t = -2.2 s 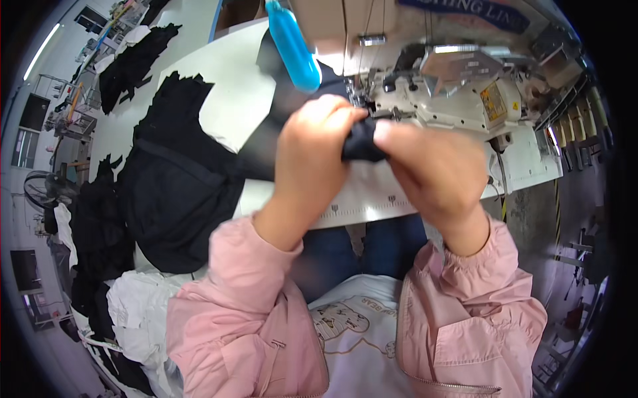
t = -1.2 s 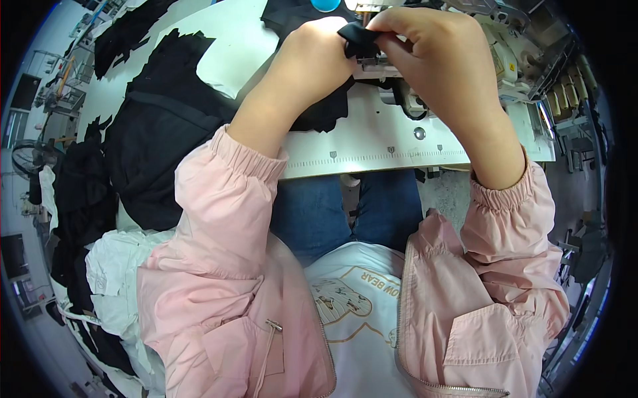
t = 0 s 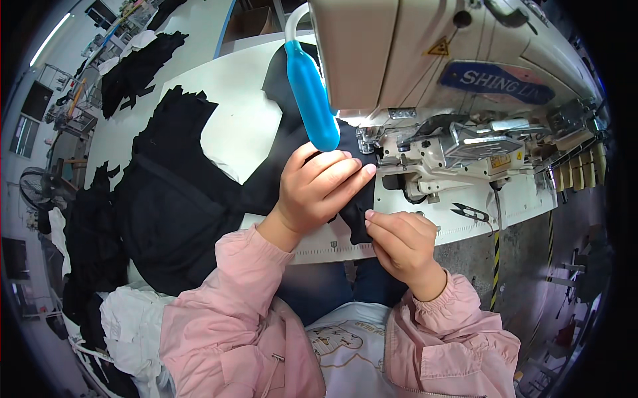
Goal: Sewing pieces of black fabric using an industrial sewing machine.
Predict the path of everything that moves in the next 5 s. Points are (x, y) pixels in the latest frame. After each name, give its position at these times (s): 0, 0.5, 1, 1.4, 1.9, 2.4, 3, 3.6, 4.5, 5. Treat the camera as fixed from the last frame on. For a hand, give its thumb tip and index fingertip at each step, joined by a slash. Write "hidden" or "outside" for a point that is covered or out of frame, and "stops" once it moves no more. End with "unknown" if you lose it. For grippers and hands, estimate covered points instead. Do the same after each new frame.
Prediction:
black fabric garment piece: (294, 134) (294, 135) (292, 132) (289, 131) (281, 131) (305, 166) (299, 168) (298, 158) (290, 160) (295, 163)
left hand: (353, 184)/(371, 170) (354, 179)/(371, 167) (346, 181)/(368, 173) (349, 183)/(370, 175) (346, 183)/(354, 179) (346, 226)/(353, 208) (371, 226)/(373, 213) (376, 204)/(383, 204) (373, 203)/(371, 203) (369, 203)/(370, 195)
right hand: (372, 233)/(368, 224) (377, 229)/(371, 217) (377, 214)/(372, 203) (379, 205)/(372, 194) (382, 193)/(372, 182) (373, 200)/(372, 193) (373, 228)/(382, 222) (405, 244)/(403, 236) (378, 217)/(375, 203) (374, 212)/(373, 199)

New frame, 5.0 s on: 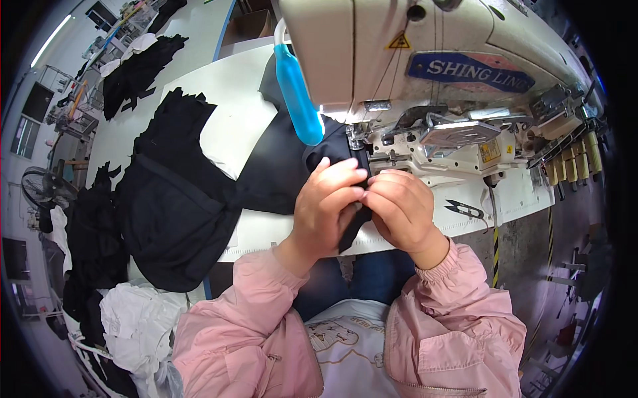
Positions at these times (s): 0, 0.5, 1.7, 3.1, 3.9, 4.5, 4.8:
black fabric garment piece: (289, 159) (269, 142) (280, 127) (277, 146) (278, 145) (276, 138) (276, 138)
left hand: (361, 197)/(360, 188) (333, 146)/(356, 136) (344, 174)/(358, 159) (350, 181)/(359, 174) (348, 180)/(366, 170) (346, 174)/(359, 170) (346, 174)/(357, 170)
right hand: (366, 206)/(364, 193) (397, 148)/(393, 133) (371, 206)/(360, 203) (363, 217)/(358, 208) (369, 211)/(362, 202) (367, 198)/(362, 188) (367, 194)/(361, 184)

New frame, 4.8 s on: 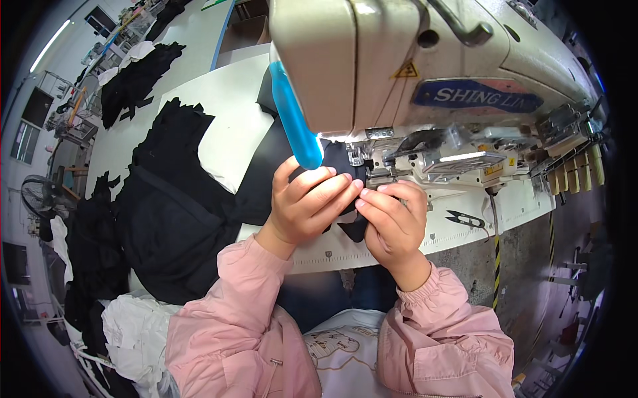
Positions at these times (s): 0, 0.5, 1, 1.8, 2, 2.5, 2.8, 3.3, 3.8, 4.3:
black fabric garment piece: (274, 154) (270, 149) (269, 140) (270, 131) (269, 126) (270, 121) (271, 118) (276, 117) (263, 117) (263, 117)
black fabric garment piece: (174, 212) (174, 212) (174, 212) (174, 212) (174, 212) (174, 212) (174, 212) (174, 212) (171, 208) (303, 251)
narrow black fabric strip: hidden hidden hidden (358, 200) (359, 199) (363, 194) (363, 189) stops
left hand: (346, 189)/(357, 186) (343, 191)/(353, 185) (334, 183)/(345, 177) (324, 176)/(342, 168) (315, 169)/(338, 163) (311, 162)/(338, 148) (303, 176)/(311, 144) (260, 134)/(230, 119) (208, 230)/(204, 230) (284, 225)/(273, 205)
right hand: (367, 209)/(361, 201) (372, 205)/(363, 198) (374, 193)/(365, 191) (376, 191)/(363, 184) (375, 191)/(362, 182) (379, 189)/(364, 180) (377, 194)/(367, 186) (377, 243)/(371, 240) (338, 265)/(332, 264) (326, 271)/(313, 258)

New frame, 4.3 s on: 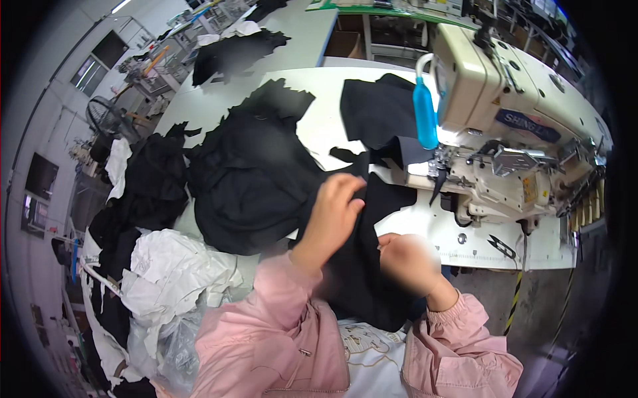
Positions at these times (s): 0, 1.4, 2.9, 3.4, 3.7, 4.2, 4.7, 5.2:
black fabric garment piece: (364, 239) (394, 236) (400, 237) (401, 240) (401, 244) (393, 251) (399, 227) (402, 228)
narrow black fabric strip: (439, 185) (439, 185) (439, 185) (439, 185) (439, 185) (434, 187) (457, 177) (455, 174)
left hand: (362, 207)/(360, 187) (390, 266)/(402, 214) (420, 213)/(414, 225) (426, 229)/(418, 220) (424, 221)/(411, 198) (434, 203)/(439, 207) (467, 178)/(478, 184) (469, 174)/(480, 181)
right hand: (381, 259)/(374, 245) (402, 262)/(418, 249) (414, 235)/(430, 229) (412, 237)/(426, 228) (417, 233)/(420, 224) (410, 263)/(411, 254) (415, 290)/(416, 282) (414, 281)/(416, 268)

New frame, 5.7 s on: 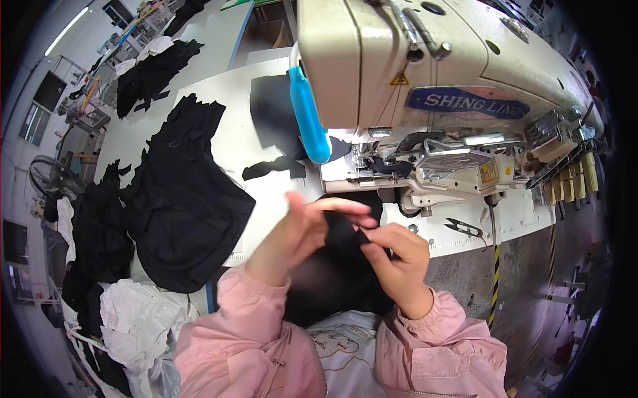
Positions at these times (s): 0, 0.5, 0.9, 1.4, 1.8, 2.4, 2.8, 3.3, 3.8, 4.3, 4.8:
black fabric garment piece: (341, 259) (346, 256) (349, 253) (352, 254) stops
left hand: (317, 195)/(367, 212) (361, 217)/(363, 196) (374, 219)/(363, 184) (376, 219)/(364, 181) (381, 217)/(366, 173) (379, 220)/(359, 179) (374, 229)/(359, 185) (379, 229)/(366, 180) (380, 231)/(363, 182) (375, 233)/(363, 180) (380, 229)/(365, 176)
right hand: (361, 244)/(363, 234) (361, 193)/(356, 189) (362, 195)/(354, 194) (365, 194)/(355, 195) (366, 192)/(355, 195) (366, 187)/(355, 186) (365, 191)/(358, 192) (362, 194)/(356, 201) (364, 192)/(358, 196) (364, 192)/(358, 195) (369, 187)/(360, 191)

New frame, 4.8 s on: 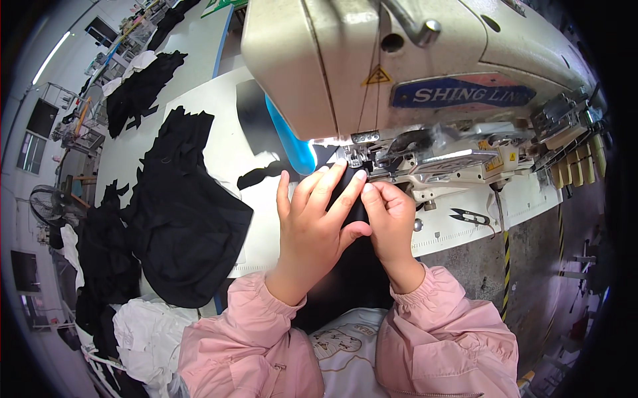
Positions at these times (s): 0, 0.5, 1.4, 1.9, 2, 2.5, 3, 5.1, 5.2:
black fabric garment piece: (355, 261) (351, 260) (350, 259) (352, 258) (351, 259) (352, 259) (351, 260) (313, 227) (312, 229)
left hand: (379, 230)/(358, 174) (368, 231)/(354, 177) (371, 236)/(358, 178) (371, 235)/(358, 179) (370, 236)/(358, 178) (373, 235)/(361, 179) (374, 235)/(360, 177) (292, 263)/(302, 238) (287, 259)/(297, 231)
right hand: (364, 185)/(356, 190) (352, 195)/(350, 204) (358, 194)/(353, 197) (359, 192)/(353, 194) (359, 191)/(353, 193) (362, 190)/(356, 198) (363, 190)/(355, 197) (353, 217)/(347, 194) (339, 211)/(324, 197)

